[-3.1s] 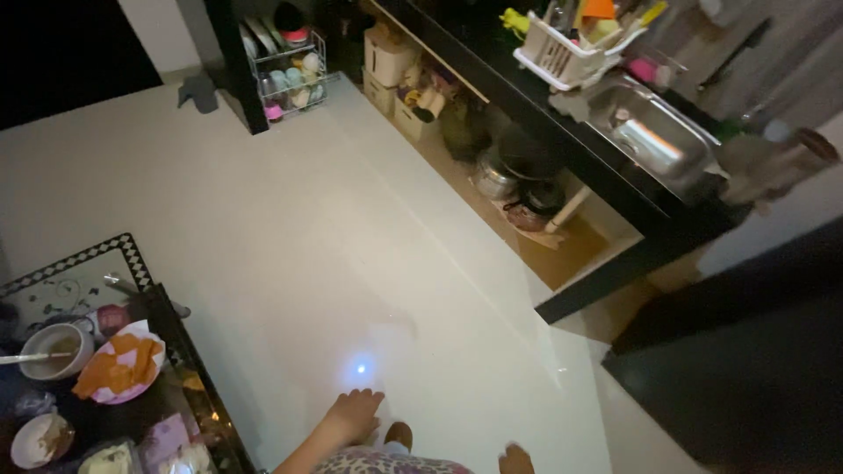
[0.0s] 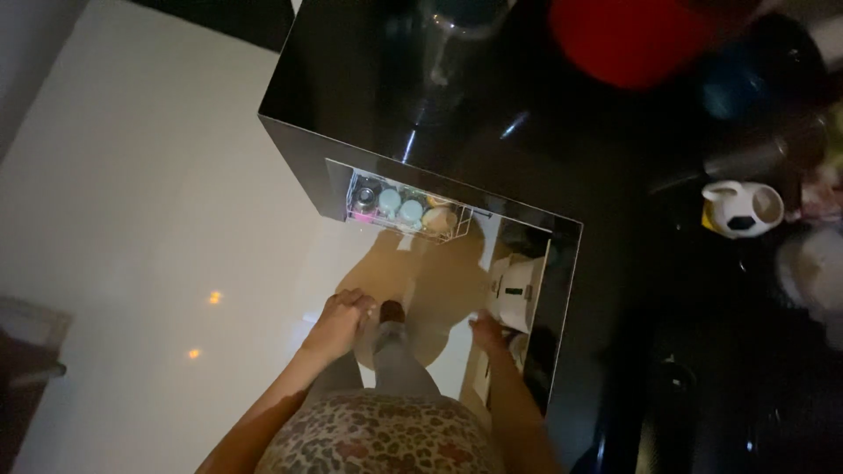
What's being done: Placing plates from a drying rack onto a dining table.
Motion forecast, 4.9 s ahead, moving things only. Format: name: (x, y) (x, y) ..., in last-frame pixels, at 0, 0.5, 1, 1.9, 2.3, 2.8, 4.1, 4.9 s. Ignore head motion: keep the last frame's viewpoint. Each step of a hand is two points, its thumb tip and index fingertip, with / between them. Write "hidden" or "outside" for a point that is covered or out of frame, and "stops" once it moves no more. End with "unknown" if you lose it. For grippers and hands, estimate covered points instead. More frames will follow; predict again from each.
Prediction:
left hand: (364, 324)/(370, 317) (369, 240)/(378, 223) (397, 223)/(397, 223) (399, 205)/(399, 199) (403, 202)/(401, 194) (413, 200)/(406, 190) (401, 191)/(400, 191) (382, 181)/(380, 181)
right hand: (473, 332)/(471, 324) (438, 236)/(444, 223) (425, 181)/(426, 173) (415, 187)/(429, 176) stops

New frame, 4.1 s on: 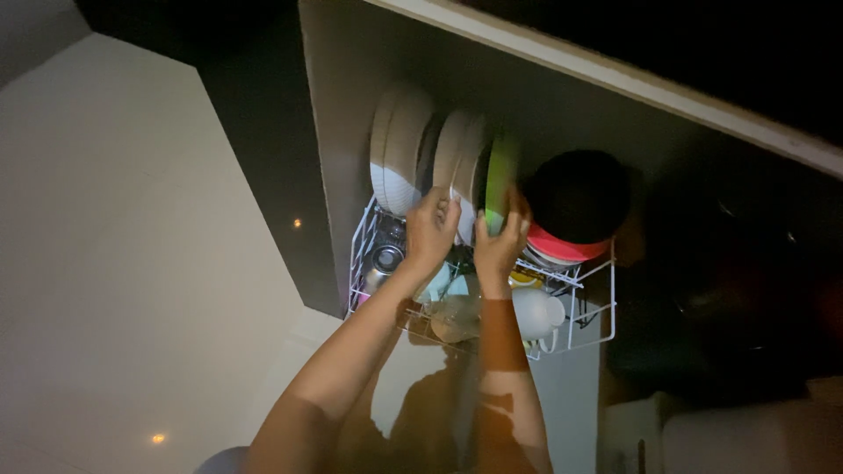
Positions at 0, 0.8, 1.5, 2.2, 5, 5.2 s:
small white square plate: (465, 178) (450, 164) (438, 157) (418, 213) hidden hidden
left hand: (457, 199)/(454, 202) (421, 171)/(417, 174) (401, 163)/(403, 167) (373, 242)/(370, 247) unknown

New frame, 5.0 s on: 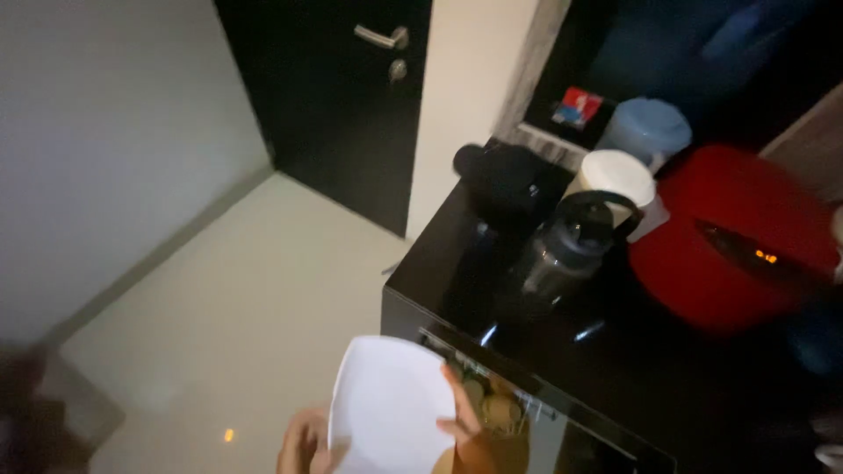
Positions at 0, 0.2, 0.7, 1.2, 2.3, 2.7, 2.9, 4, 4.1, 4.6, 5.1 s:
small white square plate: (391, 407) (384, 409) outside outside hidden hidden hidden hidden hidden hidden hidden
left hand: (340, 439)/(325, 409) (327, 434)/(334, 417) outside outside unknown
right hand: (436, 431)/(437, 369) (439, 423)/(437, 352) outside/(262, 446) outside unknown

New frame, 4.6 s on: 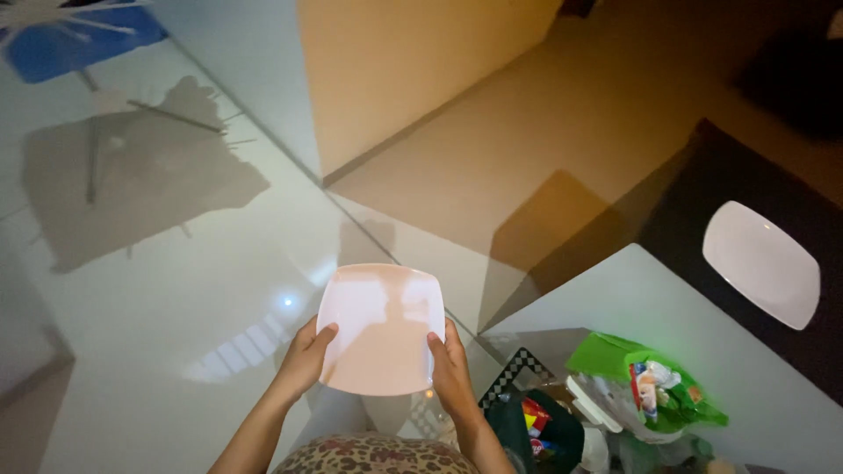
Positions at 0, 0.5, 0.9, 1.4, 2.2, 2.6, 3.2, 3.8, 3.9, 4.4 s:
small white square plate: (381, 329) (395, 313) (397, 313) (481, 352) (541, 336) (548, 308) (550, 296) (549, 301) (549, 304) (540, 285)
left hand: (328, 331)/(336, 318) (350, 308)/(355, 300) (353, 309)/(362, 306) (437, 321)/(443, 326) (520, 292)/(513, 303) (535, 268)/(540, 280) (549, 259)/(549, 271) (551, 267)/(542, 273) (553, 267)/(551, 276) (568, 265)/(571, 280)
right hand: (433, 338)/(425, 319) (441, 319)/(437, 304) (449, 326)/(442, 315) (527, 387)/(522, 371) (564, 386)/(572, 382) (559, 351)/(570, 353) (552, 339)/(561, 343) (542, 339)/(552, 345) (539, 338)/(550, 346) (505, 294)/(515, 311)

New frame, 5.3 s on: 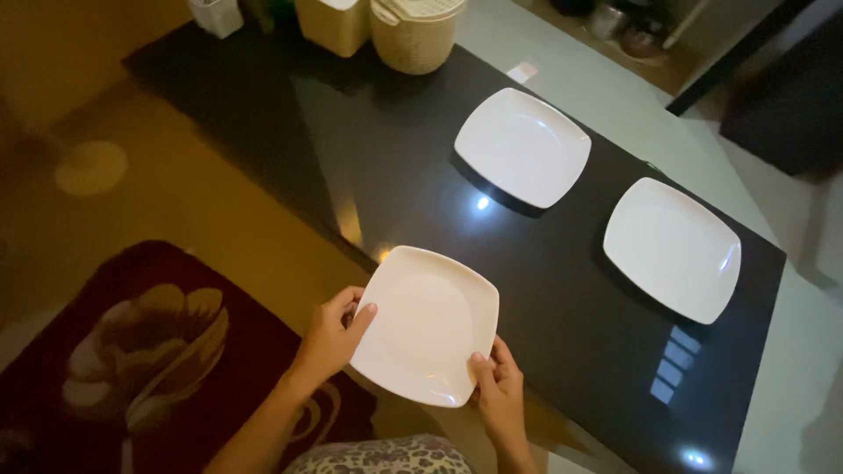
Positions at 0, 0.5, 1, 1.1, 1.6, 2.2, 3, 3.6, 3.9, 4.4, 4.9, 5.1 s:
small white square plate: (424, 325) (495, 302) (524, 268) (522, 269) (521, 262) (528, 271) (526, 272) (525, 270) (527, 272) (539, 277) (554, 285) (576, 308)
left hand: (368, 308)/(369, 301) (427, 288)/(428, 281) (462, 267)/(462, 261) (464, 267)/(462, 261) (458, 268)/(456, 267) (463, 278)/(459, 276) (463, 280)/(455, 280) (465, 276)/(456, 275) (465, 281)/(454, 280) (473, 286)/(459, 284) (455, 290)/(443, 288) (441, 265)/(420, 252)
right hand: (476, 355)/(475, 331) (527, 346)/(533, 319) (551, 318)/(563, 298) (552, 318)/(567, 300) (553, 305)/(563, 285) (555, 311)/(563, 292) (555, 314)/(564, 296) (556, 311)/(568, 295) (559, 312)/(573, 295) (565, 311)/(579, 297) (622, 365)/(638, 352) (698, 433)/(706, 418)

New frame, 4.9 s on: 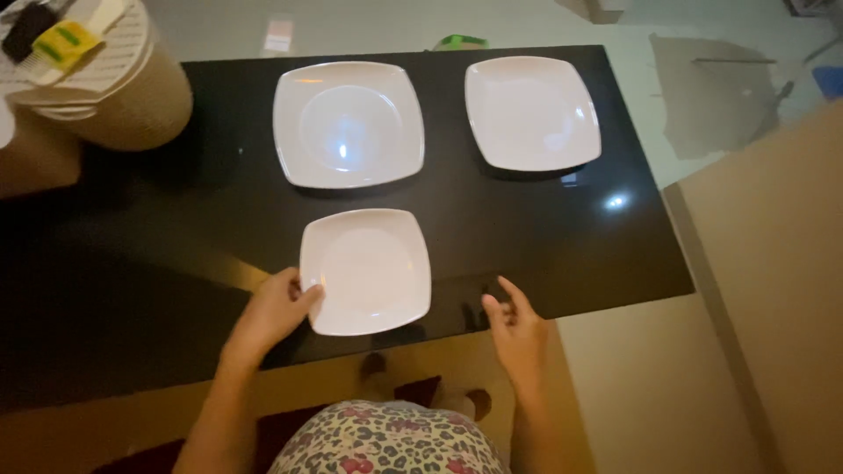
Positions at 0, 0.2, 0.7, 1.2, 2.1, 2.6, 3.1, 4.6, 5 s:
small white square plate: (365, 271) (364, 303) (364, 303) (364, 303) hidden hidden hidden hidden hidden
left hand: (314, 293)/(305, 293) (277, 279)/(252, 272) (541, 347)/(531, 325) (744, 464)/(739, 442) (669, 447)/(655, 432) (635, 356)/(626, 358) (510, 247)/(502, 242) (468, 69)/(463, 79) outside
right hand: (489, 303)/(503, 283) (565, 339)/(572, 320) (659, 417)/(650, 405) outside (755, 434)/(748, 437) (668, 346)/(666, 358) (545, 224)/(540, 228) (505, 40)/(491, 54) outside

